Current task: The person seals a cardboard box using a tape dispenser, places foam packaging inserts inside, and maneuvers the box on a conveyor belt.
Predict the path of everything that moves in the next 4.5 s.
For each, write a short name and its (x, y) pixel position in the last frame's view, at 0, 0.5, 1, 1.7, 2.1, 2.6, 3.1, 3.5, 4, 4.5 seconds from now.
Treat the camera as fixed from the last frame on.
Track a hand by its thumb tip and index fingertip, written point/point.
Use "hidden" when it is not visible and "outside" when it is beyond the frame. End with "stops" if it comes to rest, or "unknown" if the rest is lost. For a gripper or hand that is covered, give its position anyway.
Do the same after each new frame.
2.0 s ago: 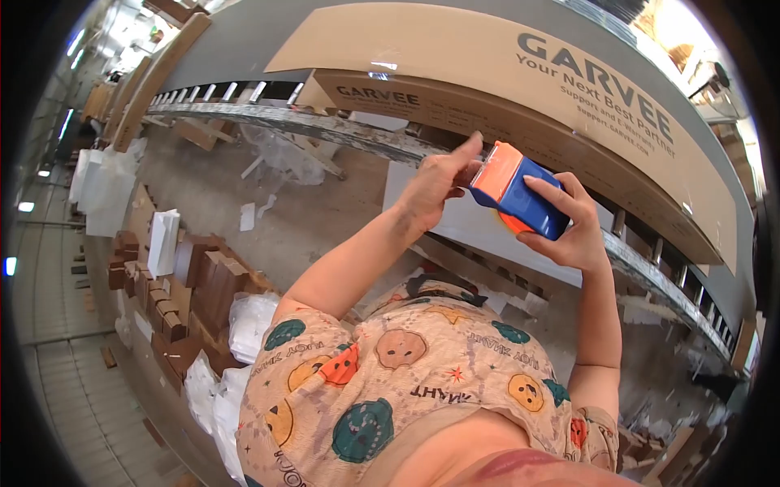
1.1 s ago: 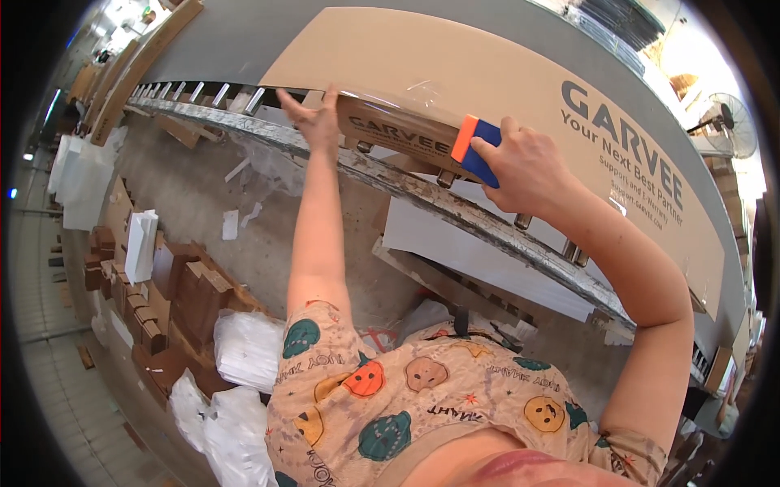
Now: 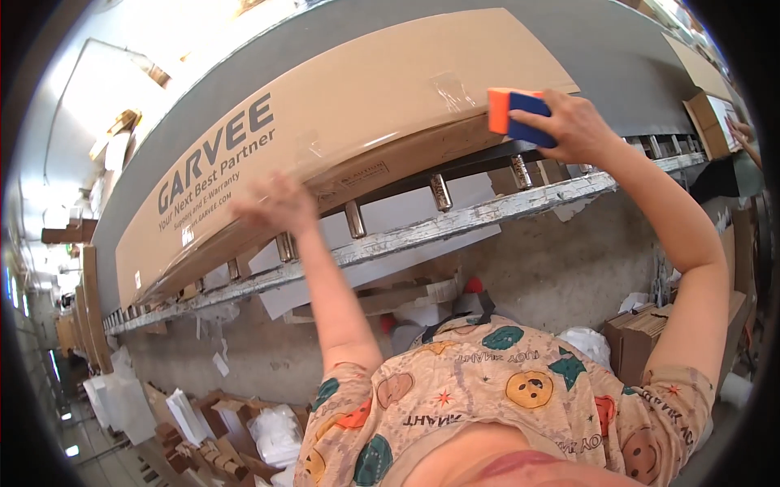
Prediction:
blue and orange tape dispenser: (520, 117) (469, 98) (397, 81) (284, 115) (284, 115) (284, 115) (284, 115) (284, 115) hidden hidden
long GARVEE cardboard box: (274, 158) (274, 158) (274, 158) (274, 158) (274, 158) (249, 187) (234, 192) (268, 193) (343, 249) (336, 237)
left hand: (280, 181)/(252, 184) (480, 118)/(483, 92) (505, 112)/(499, 86) (163, 256)/(168, 274) (154, 265)/(159, 283) (365, 264)/(373, 261) (447, 262)/(427, 262) (480, 262)/(409, 258) (432, 274)/(400, 260) (418, 268)/(396, 256)
right hand: (538, 144)/(510, 114) (529, 140)/(522, 124) (443, 52)/(434, 34) (410, 65)/(419, 53) (410, 72)/(415, 56) (380, 36)/(381, 30) (385, 54)/(384, 53) (451, 166)/(420, 131) (432, 178)/(396, 194) (508, 250)/(502, 254)

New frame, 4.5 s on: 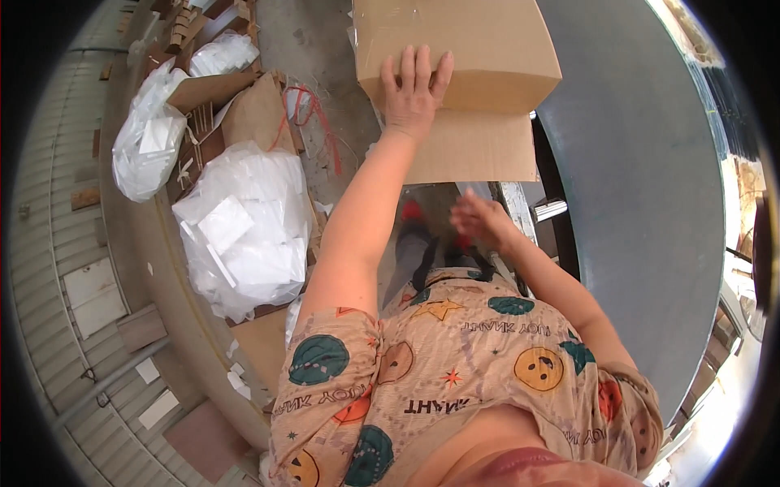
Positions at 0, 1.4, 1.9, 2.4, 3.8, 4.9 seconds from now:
blue and orange tape dispenser: hidden outside (534, 34) (478, 61) (530, 39) (307, 16)
long GARVEE cardboard box: (451, 55) outside outside outside outside outside
left hand: (434, 99)/(446, 56) (432, 68)/(421, 16) (435, 50)/(428, 1) (421, 42)/(411, 2) (455, 17)/outside (401, 14)/(430, 6)
right hand: (464, 195)/(458, 195) outside outside (437, 53)/(464, 40) (546, 10)/(535, 20) (314, 1)/(330, 5)

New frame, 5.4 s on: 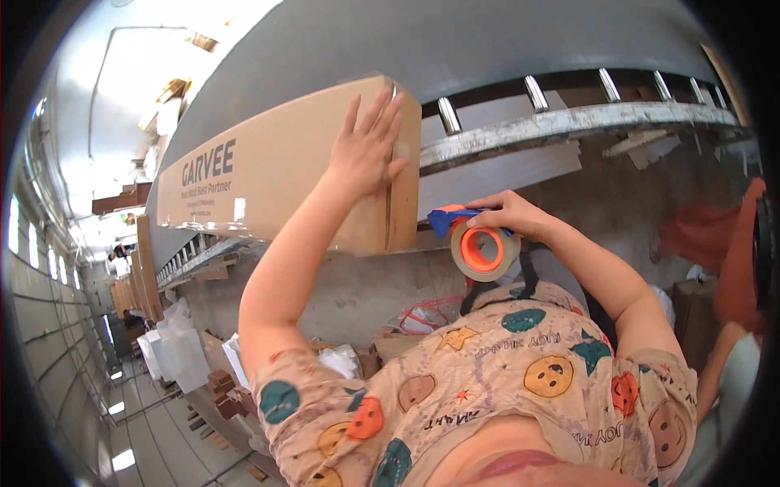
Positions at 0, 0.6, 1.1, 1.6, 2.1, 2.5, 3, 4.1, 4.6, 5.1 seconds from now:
blue and orange tape dispenser: (478, 241) (388, 54) (427, 121) (378, 309) (344, 302) (335, 317) (191, 300) (149, 242) stops
long GARVEE cardboard box: (250, 170) (248, 183) (245, 198) (232, 189) (234, 211) (234, 211) (234, 211) (227, 183) (194, 213) (193, 214)
left hand: (409, 166)/(394, 111) (333, 110)/(332, 107) (324, 115)/(323, 112) (345, 107)/(340, 102) (356, 281)/(361, 278) (280, 239)/(282, 237) (305, 297)/(312, 296) (180, 217)/(180, 220) (162, 227)/(169, 223) (173, 273)/(179, 275)
right hand: (474, 225)/(470, 212) (373, 41)/(374, 57) (424, 109)/(413, 120) (395, 301)/(394, 268) (348, 288)/(343, 268) (350, 300)/(356, 283) (214, 234)/(219, 230) (187, 200)/(196, 189) (218, 232)/(221, 221) (220, 175)/(221, 166)

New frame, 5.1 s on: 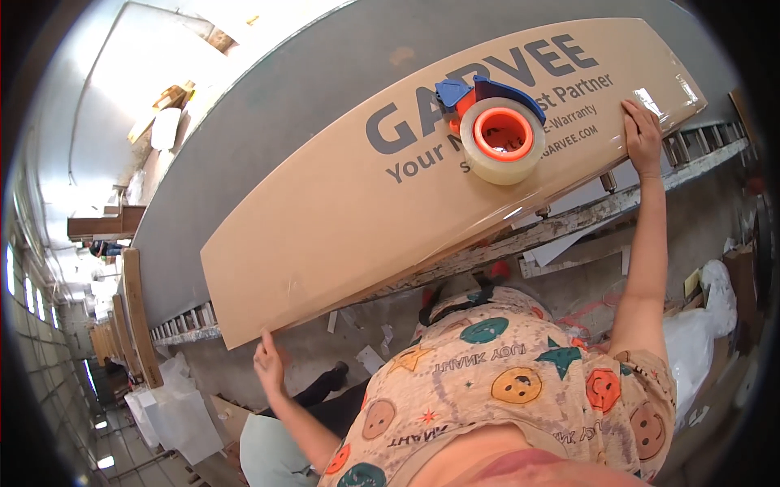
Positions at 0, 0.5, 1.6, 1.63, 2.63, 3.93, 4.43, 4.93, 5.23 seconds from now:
blue and orange tape dispenser: (497, 130) (474, 141) (457, 166) (456, 166) (431, 165) (388, 305) (396, 311) (396, 321) (390, 318)
long GARVEE cardboard box: (451, 170) (383, 199) stops
left hand: (258, 332)/(264, 335) (433, 117)/(403, 87) (411, 130)/(396, 107) (411, 130)/(395, 107) (418, 194)/(381, 169) (337, 318)/(339, 288) (353, 323)/(344, 305) (348, 372)/(342, 360) (335, 338)/(335, 306)
right hand: (627, 114)/(621, 102) (490, 95)/(483, 89) (458, 127)/(452, 119) (456, 128)/(451, 119) (424, 131)/(444, 155) (413, 355)/(390, 358) (415, 370)/(388, 381) (409, 388)/(387, 400) (399, 380)/(370, 386)

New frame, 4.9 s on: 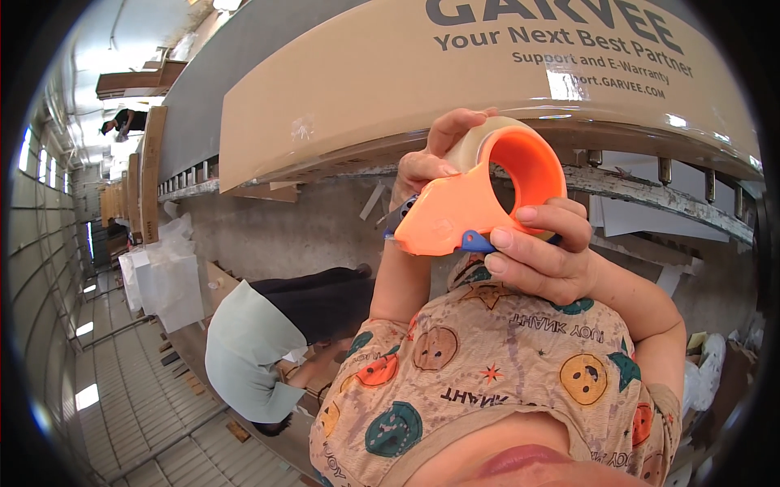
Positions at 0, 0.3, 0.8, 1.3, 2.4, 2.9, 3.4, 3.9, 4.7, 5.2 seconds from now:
blue and orange tape dispenser: (478, 191) (455, 192) (438, 153) (377, 204) (238, 262) (185, 248) (171, 232) (169, 236) (152, 239) (149, 244)
left hand: (441, 205)/(448, 181) (430, 160)/(446, 121) (448, 176)/(440, 139) (392, 220)/(377, 189) (282, 317)/(284, 311) (253, 305)/(255, 303) (226, 304)/(229, 303) (180, 260)/(182, 255) (157, 251)/(162, 248) (150, 246)/(154, 242)
right hand: (505, 260)/(485, 262) (488, 249)/(466, 235) (475, 213)/(465, 133) (414, 228)/(366, 176) (229, 251)/(235, 255) (181, 237)/(182, 246) (171, 223)/(170, 239) (168, 230)/(168, 236) (155, 237)/(149, 229) (152, 245)/(143, 238)

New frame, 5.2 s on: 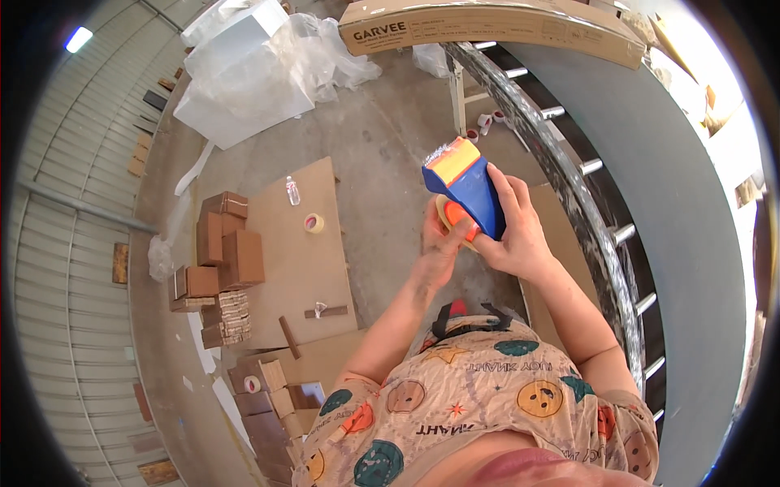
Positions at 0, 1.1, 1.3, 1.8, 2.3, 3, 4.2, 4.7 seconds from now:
blue and orange tape dispenser: (463, 191) (391, 80) (378, 95) (352, 21) outside outside outside outside
left hand: (466, 221)/(455, 192) (339, 102)/(346, 106) (323, 100)/(332, 104) (308, 140)/(314, 141) (297, 112)/(302, 113) (289, 80)/(292, 82) (327, 21)/(329, 24) (330, 10)/(331, 14)
right hand: (478, 234)/(497, 165) (406, 70)/(387, 77) (391, 83)/(375, 91) (359, 13)/(349, 23) outside outside outside outside

